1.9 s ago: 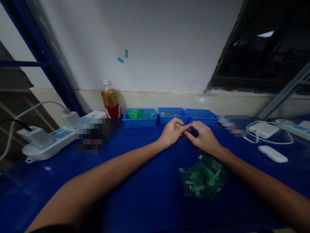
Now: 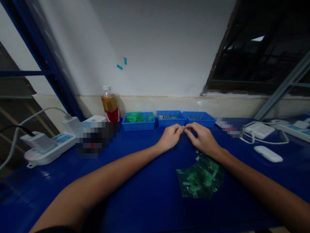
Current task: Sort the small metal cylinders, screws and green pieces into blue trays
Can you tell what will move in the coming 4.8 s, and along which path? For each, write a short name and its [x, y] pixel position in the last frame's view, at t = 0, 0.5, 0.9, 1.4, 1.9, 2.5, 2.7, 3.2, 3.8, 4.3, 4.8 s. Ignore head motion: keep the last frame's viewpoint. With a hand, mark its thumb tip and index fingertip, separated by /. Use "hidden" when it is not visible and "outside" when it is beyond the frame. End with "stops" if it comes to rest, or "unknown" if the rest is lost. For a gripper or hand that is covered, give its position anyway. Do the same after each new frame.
small metal screw: hidden hidden hidden [187, 134] [184, 134] [187, 130] [186, 132] [199, 116] hidden hidden hidden
small metal screw: hidden hidden hidden hidden hidden hidden hidden hidden [188, 138] [182, 135] [185, 136]
left hand: [184, 127]/[185, 134] [192, 152]/[201, 153] [190, 147]/[198, 146] [188, 135]/[187, 135] [187, 130]/[183, 127] [186, 130]/[186, 133] [185, 128]/[185, 135] [192, 146]/[192, 142] [187, 139]/[189, 138] [182, 133]/[183, 132] [184, 137]/[187, 134]
right hand: [187, 131]/[185, 130] [212, 111]/[209, 111] [204, 118]/[203, 117] [198, 119]/[197, 119] [187, 136]/[187, 136] [189, 132]/[188, 131] [189, 134]/[186, 132] [200, 117]/[200, 119] [202, 121]/[201, 121] [188, 130]/[189, 129] [187, 137]/[187, 140]

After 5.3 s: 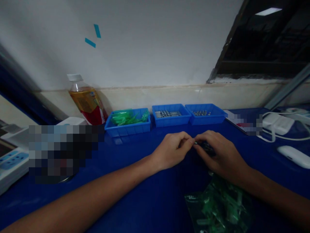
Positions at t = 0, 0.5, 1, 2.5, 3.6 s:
small metal screw: [195, 142] [195, 141] [197, 140] [200, 142] [209, 112]
left hand: [193, 140]/[192, 147] [194, 140]/[194, 144] [196, 140]/[193, 145] [197, 149]/[202, 140] [209, 156]/[208, 150]
right hand: [196, 146]/[195, 143] [198, 145]/[198, 146] [199, 144]/[196, 138] [202, 142]/[200, 144] [209, 114]/[208, 115]

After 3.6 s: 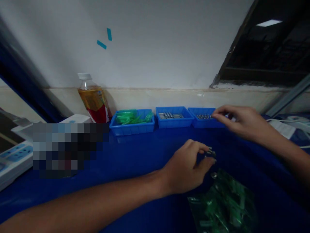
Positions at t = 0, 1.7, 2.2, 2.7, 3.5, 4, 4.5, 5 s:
small metal screw: hidden hidden hidden hidden [203, 147] [207, 145] [206, 145] [213, 113]
right hand: [212, 118]/[211, 119] [209, 145]/[207, 146] [209, 149]/[206, 148] [208, 149]/[204, 149] [207, 152]/[203, 148] [212, 146]/[211, 152] [212, 147]/[206, 146] [215, 116]/[213, 117]

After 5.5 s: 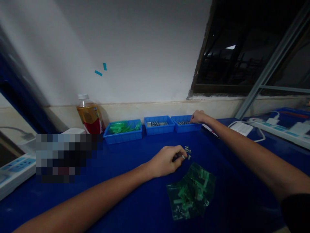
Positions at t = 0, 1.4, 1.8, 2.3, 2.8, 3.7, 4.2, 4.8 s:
small metal screw: [184, 157] [178, 141] [177, 138] hidden hidden hidden hidden hidden
small metal screw: hidden hidden hidden hidden hidden hidden [168, 141] [173, 136]
left hand: [183, 159]/[188, 159] [178, 142]/[176, 143] [178, 140]/[178, 147] [185, 165]/[191, 162] [185, 163]/[188, 161] [184, 156]/[179, 159] [170, 135]/[167, 142] [174, 139]/[173, 140]
right hand: [191, 123]/[192, 124] [178, 140]/[178, 144] [181, 138]/[180, 138] [190, 122]/[193, 122] [193, 119]/[193, 121] [178, 140]/[177, 141] [170, 144]/[172, 142] [175, 136]/[176, 139]

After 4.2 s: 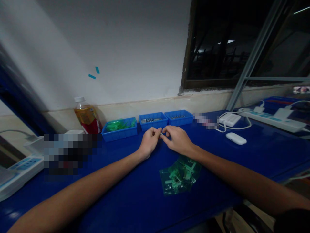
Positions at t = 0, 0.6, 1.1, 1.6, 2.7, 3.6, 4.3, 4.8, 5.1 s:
small metal screw: [161, 134] [165, 129] [178, 112] hidden hidden hidden hidden hidden hidden
small metal screw: hidden hidden hidden hidden hidden [165, 130] [168, 126] stops
left hand: [161, 128]/[160, 135] [165, 131]/[165, 132] [176, 144]/[176, 138] [172, 141]/[172, 142] [174, 139]/[177, 131] [166, 127]/[167, 126] [168, 126]/[168, 125] [169, 127]/[170, 129] [169, 126]/[170, 133]
right hand: [163, 136]/[164, 134] [166, 129]/[167, 131] [176, 114]/[178, 115] [178, 115]/[182, 116] [177, 115]/[178, 118] [167, 133]/[169, 130] [171, 128]/[171, 129] stops

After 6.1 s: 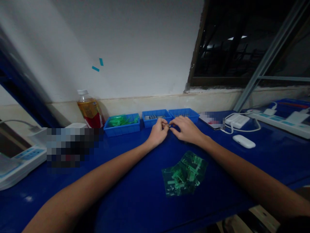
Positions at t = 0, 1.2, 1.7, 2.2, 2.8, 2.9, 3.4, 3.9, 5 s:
small metal screw: [169, 126] [173, 127] [174, 127] [173, 126] [172, 125] [174, 126] [173, 126] [175, 127] [184, 116]
left hand: [167, 126]/[168, 125] [172, 127]/[172, 127] [172, 128]/[173, 128] [171, 124]/[172, 128] [170, 123]/[173, 129] [171, 125]/[174, 126] [172, 126]/[174, 130] [174, 130]/[175, 126] [180, 136]/[182, 132]

